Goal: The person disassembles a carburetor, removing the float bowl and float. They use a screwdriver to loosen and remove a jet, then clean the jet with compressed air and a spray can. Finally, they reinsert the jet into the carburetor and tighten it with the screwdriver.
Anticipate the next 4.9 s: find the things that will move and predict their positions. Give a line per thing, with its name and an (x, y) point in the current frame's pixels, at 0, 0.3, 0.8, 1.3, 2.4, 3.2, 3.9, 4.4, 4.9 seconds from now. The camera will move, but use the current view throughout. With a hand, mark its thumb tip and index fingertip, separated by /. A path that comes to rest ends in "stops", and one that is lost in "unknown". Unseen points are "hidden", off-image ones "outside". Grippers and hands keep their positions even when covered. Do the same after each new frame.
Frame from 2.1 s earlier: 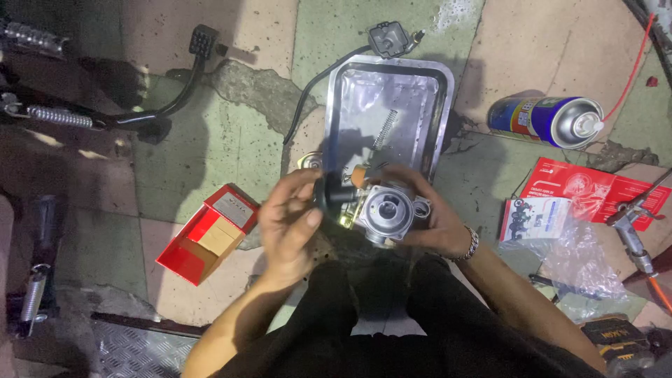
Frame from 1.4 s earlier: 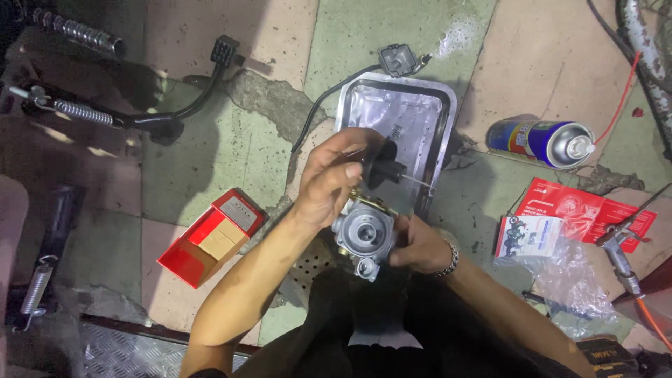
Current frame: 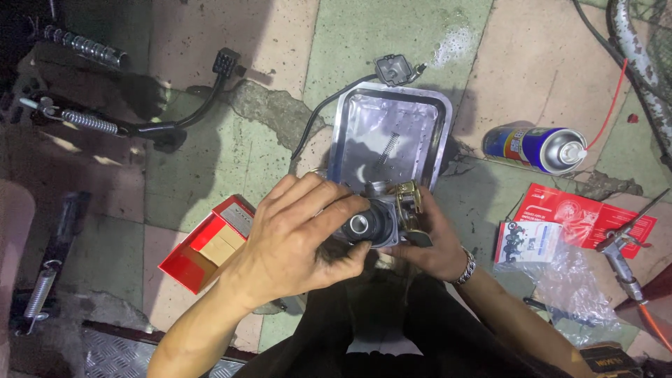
silver carburetor body: (384, 218) (386, 219) (387, 216) (388, 211) (380, 209) (381, 206) (391, 210) (395, 216) (402, 224)
black diaphragm slide with needle: (361, 224) (365, 225) (365, 216) (367, 205) (362, 179) (366, 177) (371, 207) (379, 221) (401, 234)
left hand: (373, 238)/(362, 203) (376, 241)/(367, 204) (380, 233)/(366, 195) (379, 225)/(367, 189) (362, 178)/(359, 164) (367, 174)/(363, 161) (385, 228)/(375, 188) (390, 248)/(380, 199) (366, 236)/(365, 192)
right hand: (382, 250)/(392, 189) (384, 250)/(393, 188) (383, 247)/(396, 185) (383, 250)/(398, 180) (382, 243)/(388, 190) (383, 241)/(390, 192) (384, 247)/(406, 184) (389, 248)/(408, 188) (383, 245)/(401, 185)

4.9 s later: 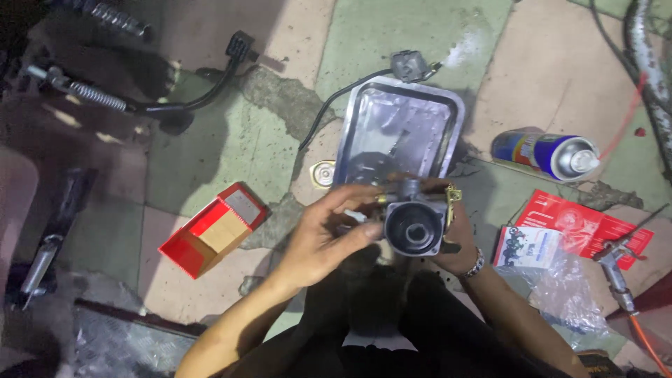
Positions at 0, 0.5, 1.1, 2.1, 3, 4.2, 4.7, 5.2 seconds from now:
silver carburetor body: (415, 218) (389, 225) (420, 235) (424, 226) (459, 220) (452, 210) (467, 210) (436, 210)
black diaphragm slide with needle: (414, 229) (388, 230) (424, 240) (425, 231) (464, 227) (453, 216) (470, 216) (435, 216)
long coil spring: (400, 143) (400, 143) hidden (334, 125) hidden (304, 185) (279, 179) (307, 193)
left hand: (380, 228)/(380, 184) (363, 228)/(366, 209) (406, 153)/(399, 140) (334, 136)/(329, 125) (359, 265)/(361, 255) (298, 184)/(292, 174) (285, 183)/(278, 171) (312, 201)/(303, 185)
right hand: (393, 239)/(415, 180) (407, 250)/(404, 206) (432, 263)/(433, 221) (432, 258)/(433, 209) (465, 252)/(460, 218) (458, 245)/(460, 196) (468, 243)/(471, 194) (440, 244)/(452, 194)

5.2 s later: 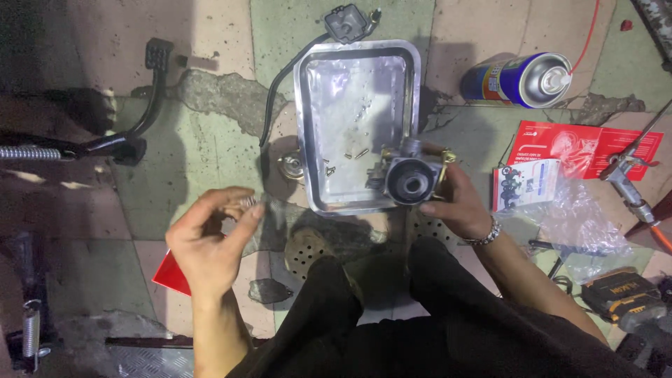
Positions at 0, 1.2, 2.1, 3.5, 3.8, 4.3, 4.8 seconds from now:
silver carburetor body: (411, 175) (363, 186) (361, 192) (378, 184) (377, 183) (370, 176) (372, 172)
black diaphragm slide with needle: (411, 182) (359, 195) (360, 201) (378, 193) (376, 193) (365, 183) (359, 181)
long coil spring: (250, 203) (340, 213) (359, 219) (384, 204) (382, 203) (359, 190) (352, 184)
round brass carburetor cap: (293, 166) (293, 166) (293, 166) (303, 194) (304, 203) (296, 195) (318, 202)
left hand: (263, 207)/(248, 193) (337, 230)/(331, 212) (332, 245)/(314, 208) (276, 204)/(281, 197) (290, 223)/(277, 209) (272, 208)/(289, 166) (335, 240)/(314, 178)
right hand: (420, 211)/(425, 154) (373, 224)/(377, 153) (373, 228)/(373, 161) (391, 220)/(390, 154) (388, 221)/(390, 154) (377, 215)/(385, 150) (367, 210)/(391, 148)

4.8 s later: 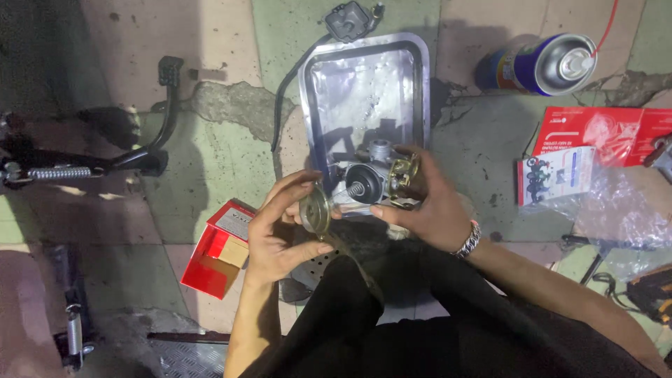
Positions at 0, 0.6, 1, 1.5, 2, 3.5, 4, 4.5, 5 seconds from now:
silver carburetor body: (376, 175) (379, 176) (374, 177) (372, 179) (377, 187) (445, 177) (440, 179) (415, 187) (406, 190)
round brass carburetor cap: (316, 211) (327, 202) (348, 192) (356, 192) (367, 204) (455, 185) (442, 188) (414, 200) (397, 209)
small cap screw: hidden hidden hidden hidden hidden (335, 162) (349, 173) (367, 187) (378, 195)
left hand: (336, 248)/(312, 187) (348, 232)/(322, 177) (364, 217)/(345, 166) (366, 213)/(355, 167) (372, 220)/(365, 184) (320, 168)/(319, 164) (339, 157)/(342, 160) (368, 193)/(367, 192) (377, 200)/(379, 192)
right hand: (371, 214)/(396, 149) (371, 210)/(402, 142) (371, 210)/(394, 143) (371, 217)/(382, 142) (380, 232)/(378, 158) (458, 199)/(449, 169) (444, 199)/(437, 175) (416, 216)/(423, 165) (397, 225)/(415, 162)

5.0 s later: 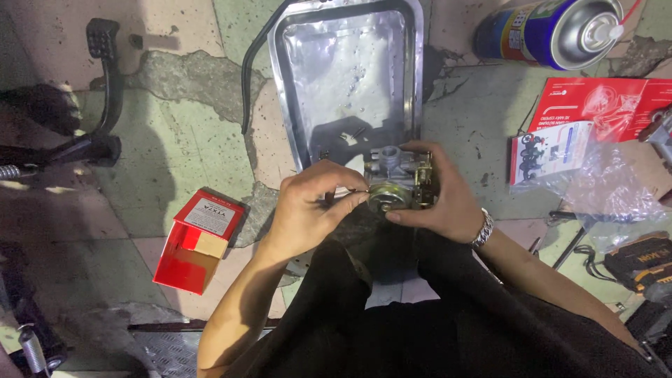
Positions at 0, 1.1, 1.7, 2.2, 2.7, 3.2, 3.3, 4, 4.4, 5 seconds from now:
silver carburetor body: (397, 178) (406, 151) (370, 128) (366, 135) (361, 196) (402, 224) (405, 206) (422, 210) (410, 205) (398, 173)
round brass carburetor cap: (387, 200) (412, 162) (361, 143) (356, 150) (354, 213) (380, 231) (387, 207) (406, 213) (396, 209) (401, 181)
left hand: (365, 195)/(368, 187) (346, 154)/(345, 153) (358, 175)/(358, 168) (355, 179)/(343, 177) (376, 233)/(350, 169) (357, 228)/(373, 204) (365, 199)/(378, 187) (412, 225)/(418, 184) (395, 217)/(396, 197) (400, 194)/(383, 143)
right hand: (387, 218)/(406, 146) (419, 169)/(415, 131) (361, 159)/(397, 108) (362, 166)/(395, 116) (364, 236)/(369, 160) (421, 289)/(443, 206) (445, 271)/(465, 215) (483, 304)/(499, 307) (504, 336)/(553, 328) (562, 334)/(534, 328)

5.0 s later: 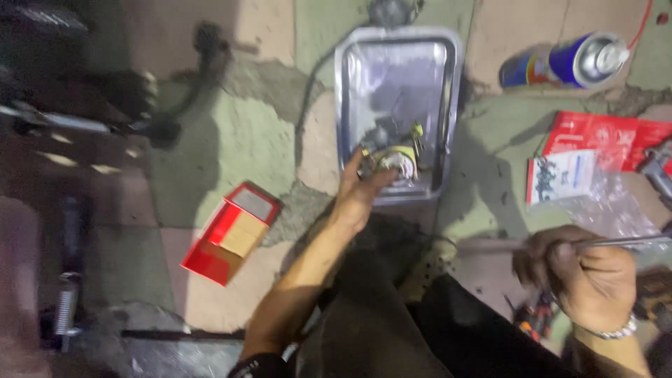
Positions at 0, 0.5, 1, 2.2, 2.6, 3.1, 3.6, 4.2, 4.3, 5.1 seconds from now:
silver carburetor body: (391, 160) (368, 151) (380, 150) (387, 157) (391, 160) (391, 164) stops
round brass carburetor cap: (395, 167) (376, 159) (391, 159) (398, 167) (400, 170) (399, 173) (398, 175) stops
small cap screw: hidden hidden (409, 163) (415, 174) (417, 181) (414, 185) stops
long blue-handled screwdriver: (620, 243) (524, 183) (516, 168) (515, 204) (506, 217) (500, 217) (498, 231) (507, 228) (509, 221) (514, 224)
left hand: (396, 174)/(374, 139) (379, 161)/(358, 139) (391, 155)/(368, 139) (400, 170)/(378, 146) (402, 175)/(385, 151) (400, 177)/(386, 153) (402, 180)/(387, 159) (402, 178)/(363, 152) (402, 179)/(371, 152) (403, 180)/(380, 154)
right hand: (558, 247)/(535, 259) (520, 188)/(506, 187) (514, 183)/(505, 182) (498, 205)/(490, 212) (474, 212)/(478, 203) (504, 216)/(479, 202) (468, 225)/(478, 211) (488, 215)/(483, 206) (489, 221)/(487, 213) (507, 213)/(505, 214)

